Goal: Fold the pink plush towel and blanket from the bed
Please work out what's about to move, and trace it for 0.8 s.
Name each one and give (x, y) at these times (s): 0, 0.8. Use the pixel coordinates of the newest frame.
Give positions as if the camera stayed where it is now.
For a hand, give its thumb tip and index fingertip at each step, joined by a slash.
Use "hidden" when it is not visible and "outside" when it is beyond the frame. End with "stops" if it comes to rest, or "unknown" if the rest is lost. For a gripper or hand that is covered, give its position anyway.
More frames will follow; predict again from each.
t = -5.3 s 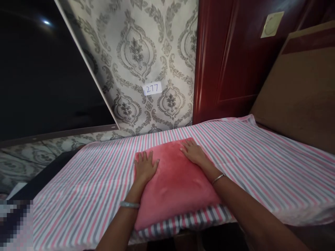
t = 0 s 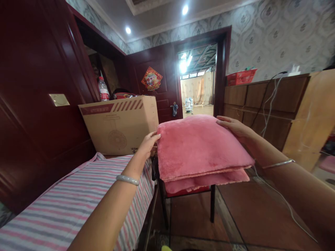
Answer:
left hand: (163, 135)/(161, 133) (146, 148)/(144, 145)
right hand: (215, 122)/(215, 118) (218, 114)/(217, 106)

